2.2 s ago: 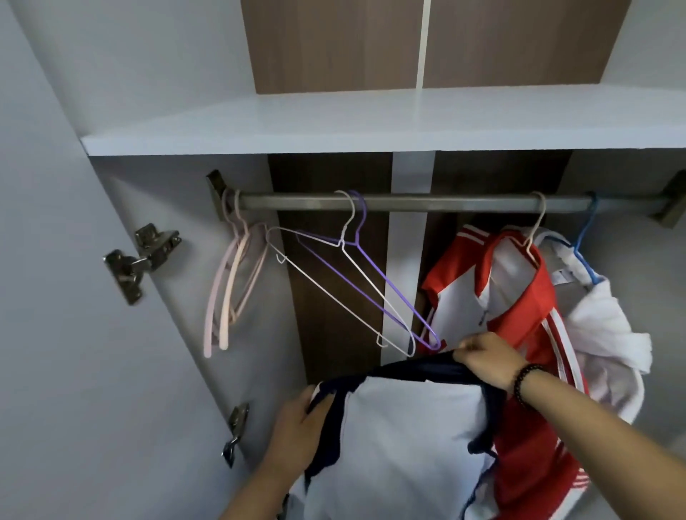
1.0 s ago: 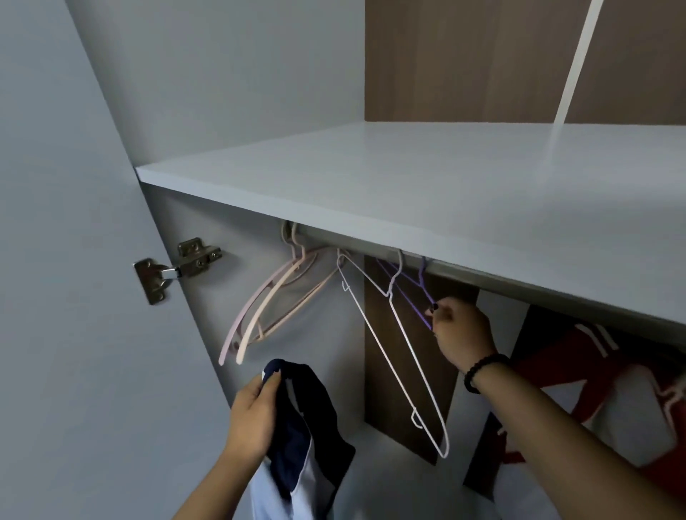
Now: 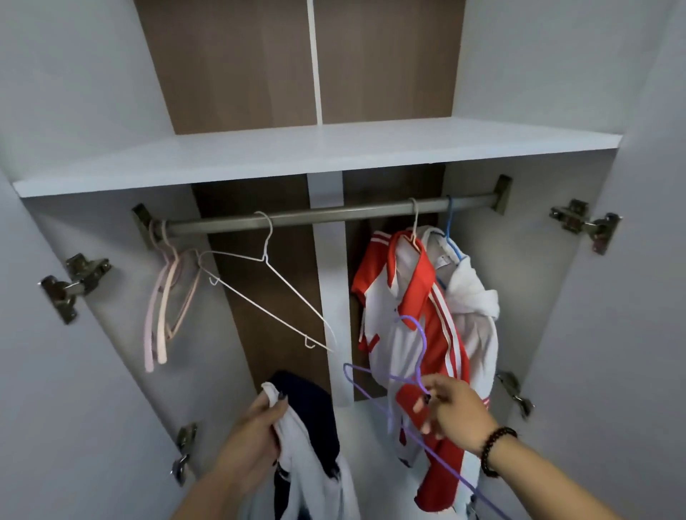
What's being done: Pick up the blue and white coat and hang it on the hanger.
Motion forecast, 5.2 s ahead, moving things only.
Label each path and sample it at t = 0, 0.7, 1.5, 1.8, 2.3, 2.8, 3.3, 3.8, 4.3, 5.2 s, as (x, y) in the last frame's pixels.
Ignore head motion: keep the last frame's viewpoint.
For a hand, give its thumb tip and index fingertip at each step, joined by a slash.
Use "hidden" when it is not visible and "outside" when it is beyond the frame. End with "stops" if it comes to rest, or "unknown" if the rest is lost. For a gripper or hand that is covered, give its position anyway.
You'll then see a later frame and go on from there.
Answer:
navy and white zip jacket: (309, 456) outside outside hidden hidden hidden hidden hidden hidden hidden
purple hanger: (416, 410) outside outside outside hidden hidden hidden hidden hidden hidden
left hand: (287, 403)/(292, 390) outside/(347, 503) outside outside unknown
right hand: (439, 403)/(416, 392) outside outside outside unknown

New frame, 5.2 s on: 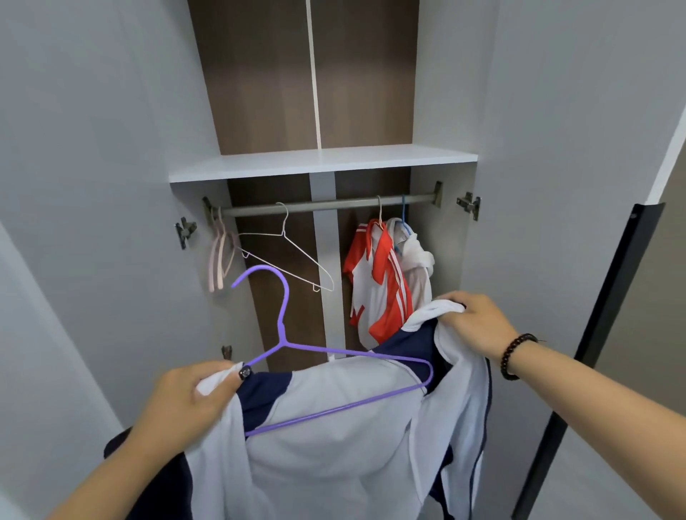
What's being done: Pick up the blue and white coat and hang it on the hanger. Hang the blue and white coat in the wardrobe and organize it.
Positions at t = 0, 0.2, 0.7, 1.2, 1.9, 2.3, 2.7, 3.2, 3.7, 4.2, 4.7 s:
navy and white zip jacket: (327, 445) (329, 451) (372, 460) (420, 437) (461, 430) (492, 406) (519, 405) (446, 348) (373, 286) (355, 278) (360, 268)
purple hanger: (295, 370) (307, 375) (354, 362) (403, 347) (460, 329) (493, 323) (502, 323) (452, 290) (383, 253) (369, 246) (357, 223)
left hand: (246, 371)/(248, 376) (261, 384)/(267, 388) (320, 382)/(326, 392) (364, 357)/(369, 349) (462, 336)/(445, 331) (492, 374)/(492, 364) (493, 368)/(454, 329) (398, 303)/(404, 302) (332, 259)/(337, 251) (313, 271)/(308, 259) (341, 275)/(333, 265)
right hand: (441, 314)/(428, 308) (429, 322)/(416, 304) (381, 394)/(372, 350) (468, 347)/(464, 329) (474, 349)/(457, 348) (513, 340)/(511, 351) (523, 341)/(523, 332) (461, 310)/(455, 291) (393, 267)/(387, 254) (379, 260)/(375, 248) (363, 234)/(360, 225)

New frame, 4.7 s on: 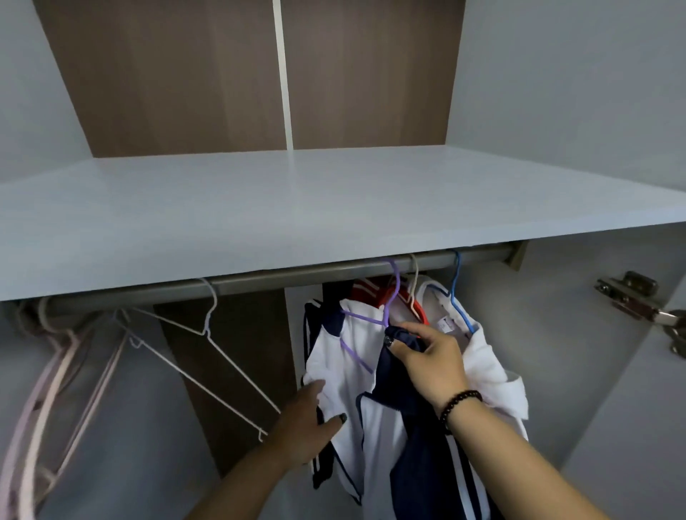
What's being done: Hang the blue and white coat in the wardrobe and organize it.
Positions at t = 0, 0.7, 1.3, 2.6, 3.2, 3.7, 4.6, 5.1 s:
navy and white zip jacket: (386, 418) (402, 419) (407, 416) (401, 425) (400, 451) (384, 479) outside outside
left hand: (341, 415)/(323, 379) (339, 376)/(318, 384) (336, 369)/(338, 377) (383, 403)/(394, 399) (379, 449)/(365, 477) (392, 448)/(352, 477) outside outside
right hand: (390, 345)/(388, 331) (389, 329)/(384, 325) (399, 332)/(395, 336) (434, 391)/(426, 350) (366, 485)/(374, 469) outside/(367, 503) outside outside

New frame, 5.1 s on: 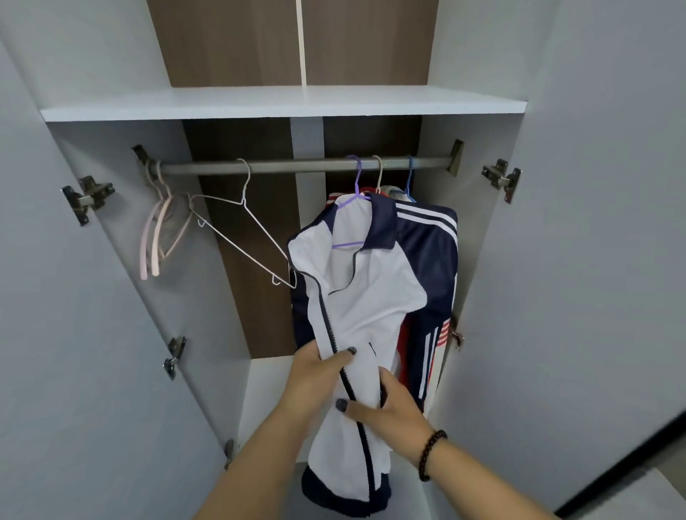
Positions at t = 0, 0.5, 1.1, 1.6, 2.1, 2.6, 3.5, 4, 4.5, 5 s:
navy and white zip jacket: (364, 327) (338, 345) (284, 375) (279, 381) (294, 386) (274, 416) (290, 393) (263, 419) (259, 412) (258, 413)
left hand: (351, 352)/(356, 339) (313, 434)/(287, 438) (239, 505)/(262, 505) outside outside (213, 497)/outside outside outside outside outside
right hand: (340, 402)/(347, 373) (328, 397)/(327, 395) (308, 460)/(303, 463) outside outside/(333, 500) outside outside outside outside outside

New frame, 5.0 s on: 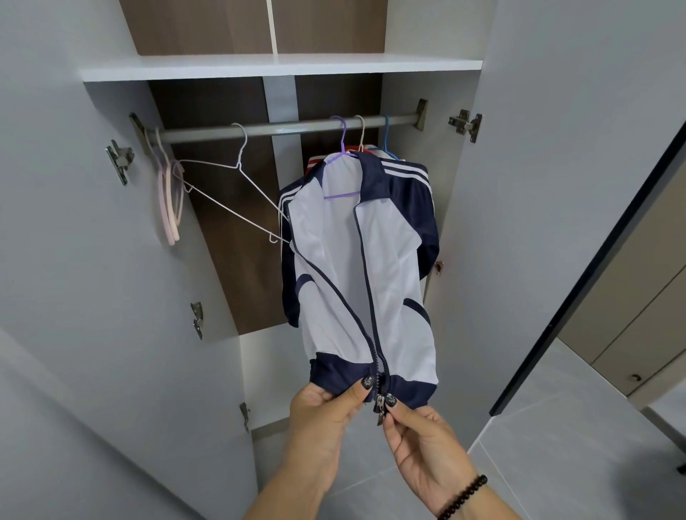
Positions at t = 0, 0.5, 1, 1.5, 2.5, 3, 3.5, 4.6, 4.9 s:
navy and white zip jacket: (362, 279) (355, 276) (346, 280) (334, 274) (337, 245) (368, 202) (370, 210) (342, 199) (336, 202)
left hand: (371, 389)/(363, 370) (360, 386)/(353, 365) (356, 406)/(355, 392) (337, 396)/(337, 390) (295, 393)/(292, 397) (367, 273)/(368, 267) (347, 291)/(352, 292) (319, 272)/(315, 273) (310, 283)/(307, 284)
right hand: (386, 410)/(391, 405) (371, 407)/(375, 400) (367, 411)/(368, 398) (347, 409)/(357, 421) (349, 294)/(356, 288) (367, 266)/(373, 261) (364, 245)/(371, 243) (335, 221)/(337, 217) (325, 206)/(327, 205)

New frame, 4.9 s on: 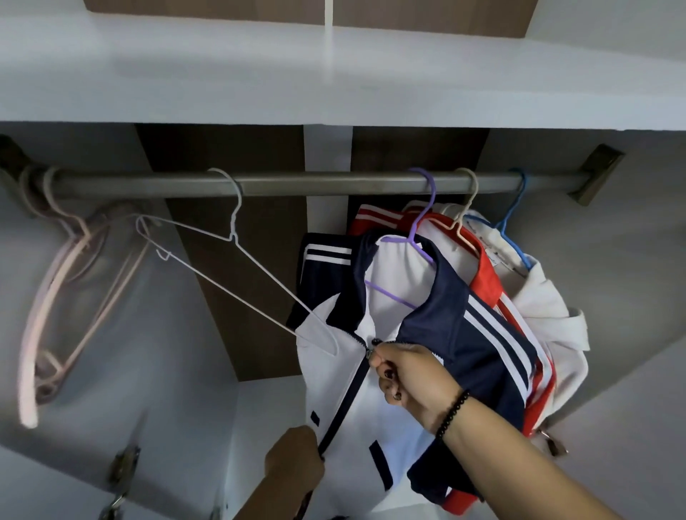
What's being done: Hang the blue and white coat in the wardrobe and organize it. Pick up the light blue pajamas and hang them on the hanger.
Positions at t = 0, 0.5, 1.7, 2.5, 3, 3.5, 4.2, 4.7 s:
navy and white zip jacket: (397, 370) (391, 365) (383, 325) (426, 476) outside outside hidden hidden
left hand: (321, 453)/(315, 456) (358, 402)/(351, 410) (450, 319)/(425, 324) outside/(474, 512) outside unknown
right hand: (371, 350)/(374, 365) (393, 391)/(385, 399) (455, 362)/(447, 381) outside unknown

